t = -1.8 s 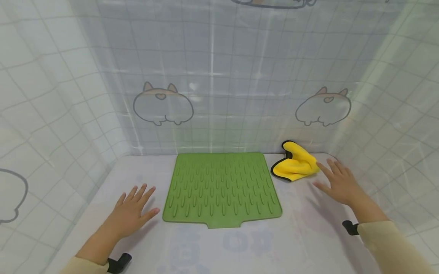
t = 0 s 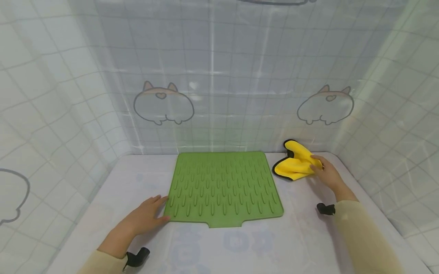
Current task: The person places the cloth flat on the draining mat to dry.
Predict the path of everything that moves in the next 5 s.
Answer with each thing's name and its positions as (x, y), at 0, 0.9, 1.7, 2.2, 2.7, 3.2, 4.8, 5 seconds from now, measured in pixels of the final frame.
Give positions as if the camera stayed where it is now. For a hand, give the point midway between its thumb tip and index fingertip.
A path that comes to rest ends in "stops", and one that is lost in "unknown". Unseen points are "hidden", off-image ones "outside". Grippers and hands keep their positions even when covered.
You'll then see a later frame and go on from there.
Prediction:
yellow cloth with black trim: (298, 164) (298, 165) (296, 162) (291, 162) (273, 165) (254, 167) (223, 180) (221, 184)
right hand: (306, 161) (307, 163) (308, 151) (304, 148) (285, 150) (263, 150) (223, 162) (220, 167)

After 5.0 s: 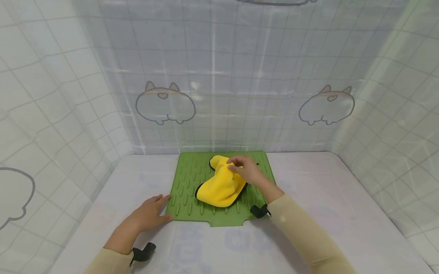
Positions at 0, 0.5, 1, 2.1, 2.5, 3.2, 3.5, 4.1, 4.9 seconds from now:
yellow cloth with black trim: (222, 183) (220, 183) (221, 183) (221, 183) (221, 183) (221, 182) (220, 180) (217, 168) (219, 183)
left hand: (164, 209) (164, 208) (165, 209) (184, 193) (192, 195) (194, 197) (191, 189) (184, 180) (180, 197)
right hand: (221, 166) (221, 168) (228, 164) (239, 160) (240, 161) (237, 169) (239, 167) (249, 157) (253, 187)

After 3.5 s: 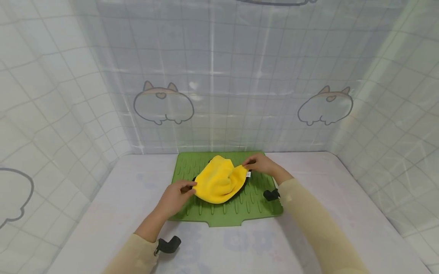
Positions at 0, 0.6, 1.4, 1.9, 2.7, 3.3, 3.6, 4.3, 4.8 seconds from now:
yellow cloth with black trim: (219, 180) (216, 169) (217, 183) (217, 183) (216, 183) (221, 174) (221, 179) (222, 181) (224, 182)
left hand: (190, 189) (182, 180) (178, 198) (179, 191) (180, 188) (178, 180) (180, 183) (185, 195) (184, 192)
right hand: (238, 167) (248, 157) (252, 188) (246, 175) (237, 173) (250, 160) (251, 176) (249, 181) (254, 183)

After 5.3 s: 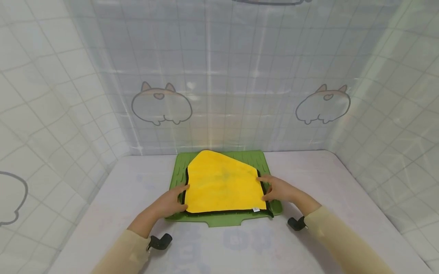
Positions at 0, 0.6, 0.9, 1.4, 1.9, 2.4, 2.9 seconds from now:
left hand: (182, 197) (182, 194) (182, 185) (183, 177) (183, 174) (182, 182) (184, 173)
right hand: (253, 190) (252, 180) (250, 172) (247, 170) (245, 169) (252, 173) (251, 169)

